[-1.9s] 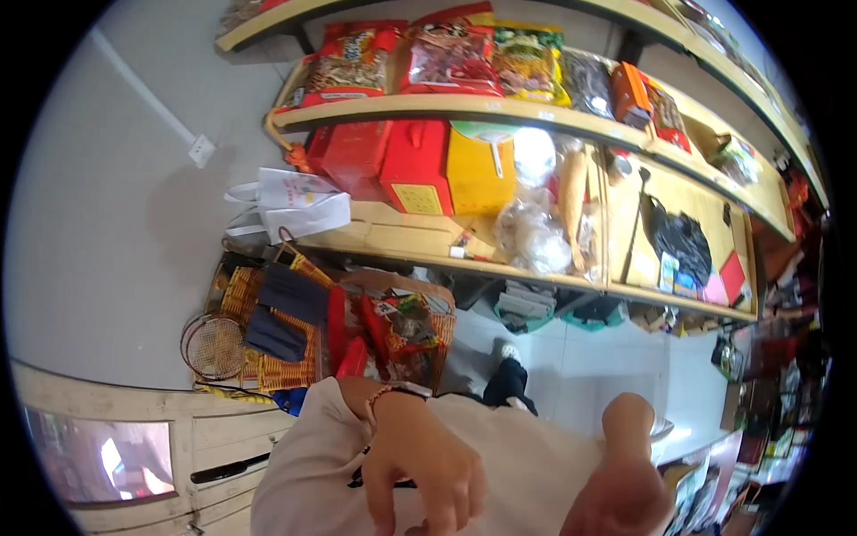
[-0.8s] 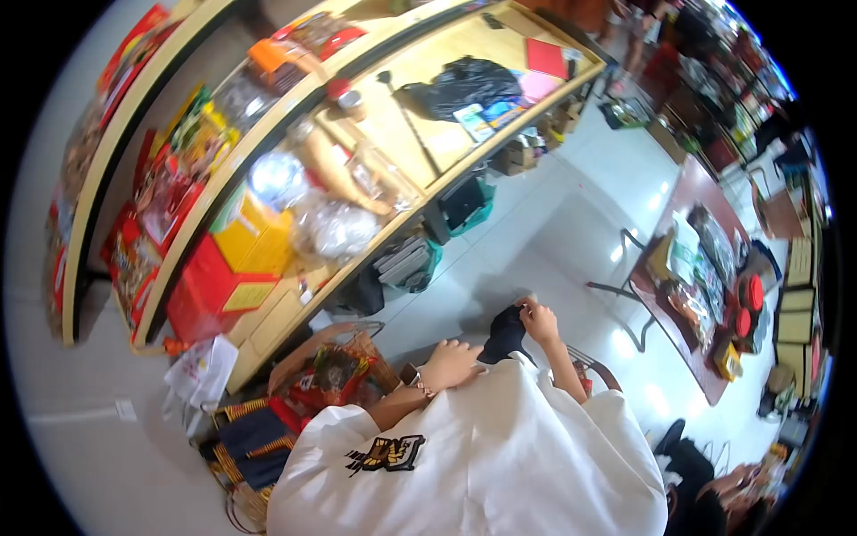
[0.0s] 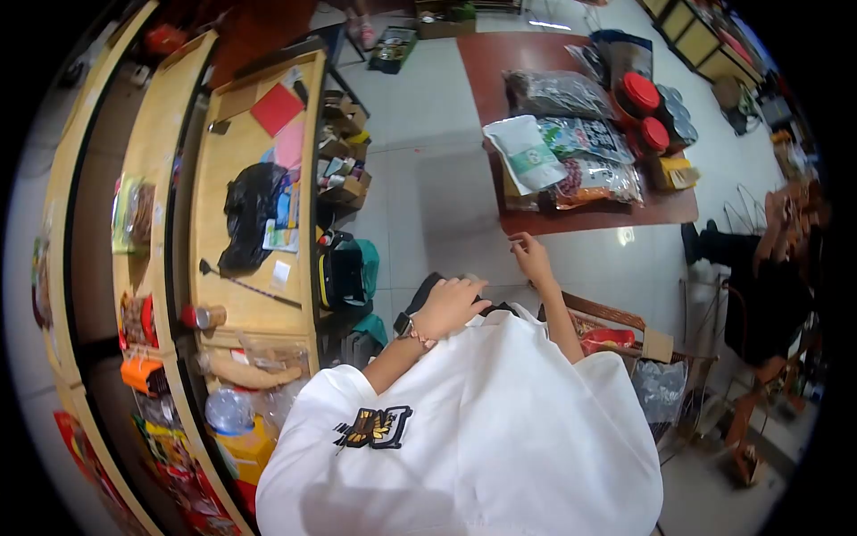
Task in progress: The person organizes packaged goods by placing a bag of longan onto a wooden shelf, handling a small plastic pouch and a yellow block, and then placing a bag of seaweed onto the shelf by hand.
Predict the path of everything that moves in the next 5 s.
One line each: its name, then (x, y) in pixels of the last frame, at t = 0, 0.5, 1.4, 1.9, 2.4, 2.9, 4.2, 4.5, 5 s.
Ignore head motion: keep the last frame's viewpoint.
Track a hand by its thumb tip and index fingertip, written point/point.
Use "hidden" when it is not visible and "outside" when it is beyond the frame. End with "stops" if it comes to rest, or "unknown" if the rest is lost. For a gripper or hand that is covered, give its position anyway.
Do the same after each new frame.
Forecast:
white pouch with green label: (525, 153) (525, 153) (534, 134) (517, 134) (417, 368) (407, 466) outside (206, 529) (198, 533)
left hand: (486, 304)/(483, 284) (504, 192)/(503, 191) (515, 130)/(512, 134) (525, 151)/(521, 159) (434, 372)/(441, 368) (435, 454)/(438, 447) outside (216, 520)/(218, 526) (212, 518)/(208, 521)
right hand: (515, 247)/(512, 240) (568, 183)/(567, 181) (553, 145)/(547, 146) (537, 130)/(519, 130) (425, 360)/(426, 355) (420, 459)/(418, 448) (232, 532)/(220, 524) (227, 525)/(223, 524) (269, 458)/(271, 457)

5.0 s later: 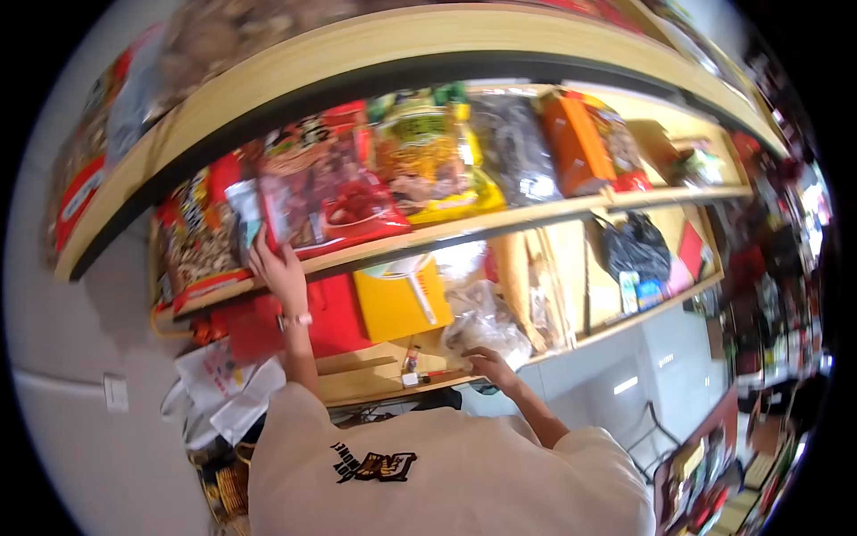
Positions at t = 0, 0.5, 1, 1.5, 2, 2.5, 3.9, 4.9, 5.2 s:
white pouch with green label: (245, 214) (307, 273) hidden hidden hidden hidden hidden hidden hidden
yellow block in clear wrap: (686, 462) (686, 462) (686, 462) (686, 462) (686, 462) (689, 456) (685, 457) (732, 373) (722, 345)
left hand: (280, 239)/(265, 227) (581, 451)/(599, 428) (603, 507)/(610, 499) (633, 470)/(634, 460) (692, 448)/(690, 446) (689, 452)/(684, 453) (687, 460)/(684, 453) (742, 390)/(740, 353) (733, 356)/(726, 328)
right hand: (471, 357)/(462, 354) (596, 433)/(591, 427) (627, 511)/(630, 504) (649, 483)/(648, 477) (686, 462)/(687, 464) (686, 464)/(691, 470) (687, 471)/(683, 470) (741, 371)/(727, 364) (732, 344)/(720, 339)

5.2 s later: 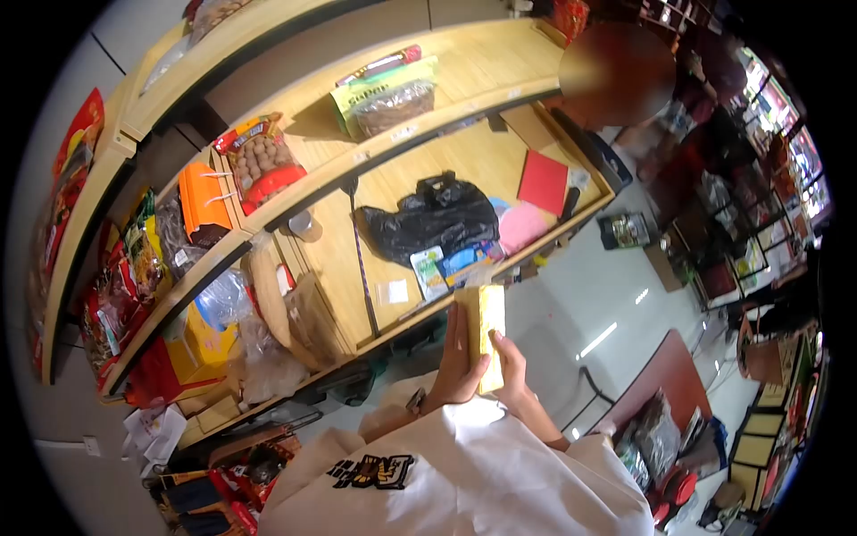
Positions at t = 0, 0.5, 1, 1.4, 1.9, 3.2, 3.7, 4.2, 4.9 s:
yellow block in clear wrap: (485, 335) (429, 219) (299, 132) (304, 131) (299, 137) (300, 138) (301, 135) (310, 142) (308, 146)
left hand: (488, 357)/(463, 309) (430, 222)/(425, 218) (285, 116)/(281, 118) (302, 129)/(281, 120) (306, 151)/(303, 145) (316, 154)/(298, 148) (305, 152)/(302, 147) (314, 148)/(309, 147) (482, 337)/(482, 335)
right hand: (498, 332)/(477, 325) (452, 212)/(440, 194) (332, 165)/(318, 138) (321, 154)/(317, 147) (316, 148)/(323, 131) (317, 163)/(323, 140) (325, 162)/(325, 145) (552, 349)/(555, 346) (564, 454)/(563, 453)

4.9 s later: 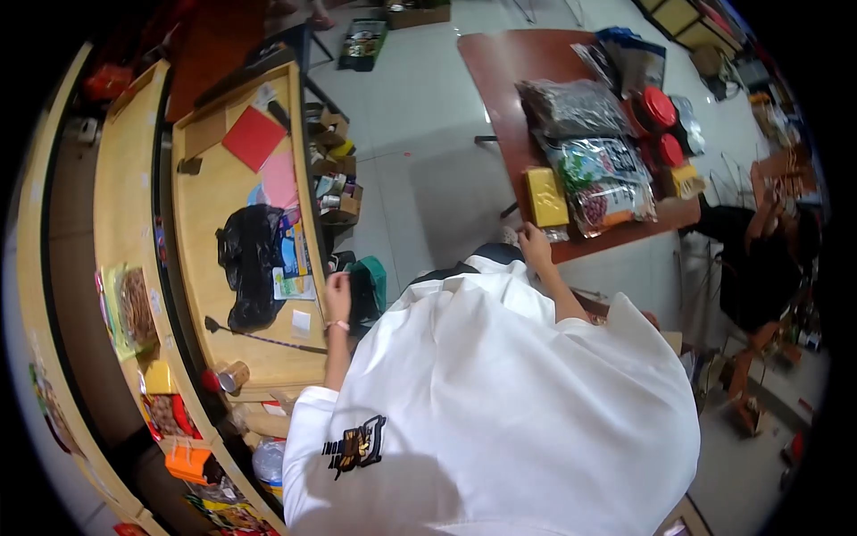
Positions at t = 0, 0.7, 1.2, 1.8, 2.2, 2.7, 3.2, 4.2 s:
blue and white seaweed bag: (592, 161) (601, 161) (653, 193) (451, 206) (276, 321) (236, 318) (132, 229) (113, 228)
left hand: (346, 277)/(346, 275) (562, 200)/(560, 201) (562, 183)/(566, 197) (421, 255)/(416, 234) (309, 357)/(301, 345) (273, 349)/(270, 346) (155, 259)/(142, 265) (137, 217)/(122, 221)
right hand: (520, 231)/(520, 230) (595, 169)/(589, 180) (655, 198)/(651, 203) (521, 227)/(509, 229) (325, 311)/(326, 308) (260, 268)/(265, 269) (144, 173)/(145, 177) (110, 205)/(119, 198)

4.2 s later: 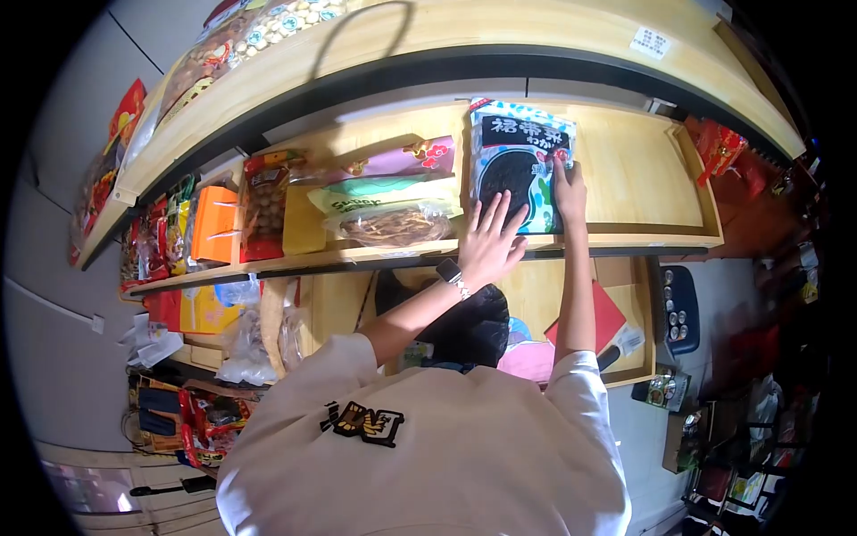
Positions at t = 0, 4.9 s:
blue and white seaweed bag: (521, 166) (490, 166)

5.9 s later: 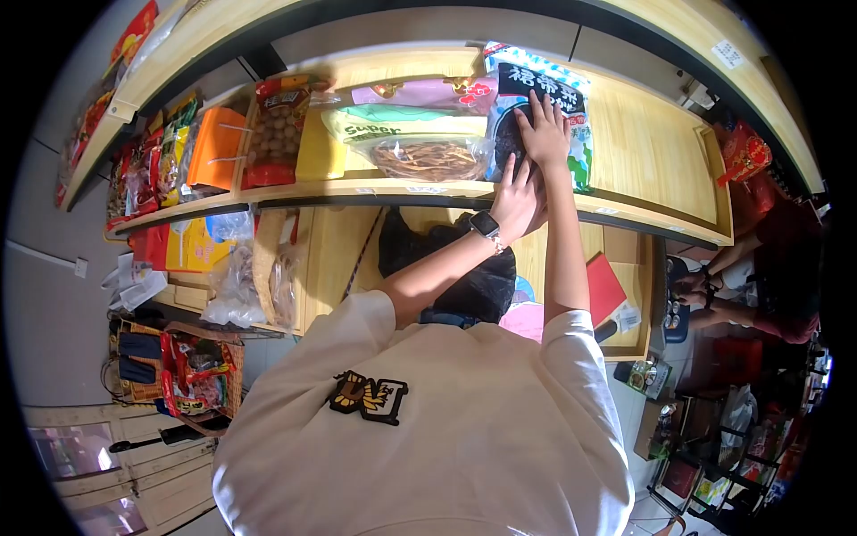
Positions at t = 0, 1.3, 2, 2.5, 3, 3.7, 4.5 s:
left hand: (550, 203)/(553, 169) (553, 202)/(555, 171) (536, 185)/(542, 178) (504, 216)/(486, 222) (519, 248)/(474, 281) (513, 241)/(511, 268) (514, 256)/(486, 124)

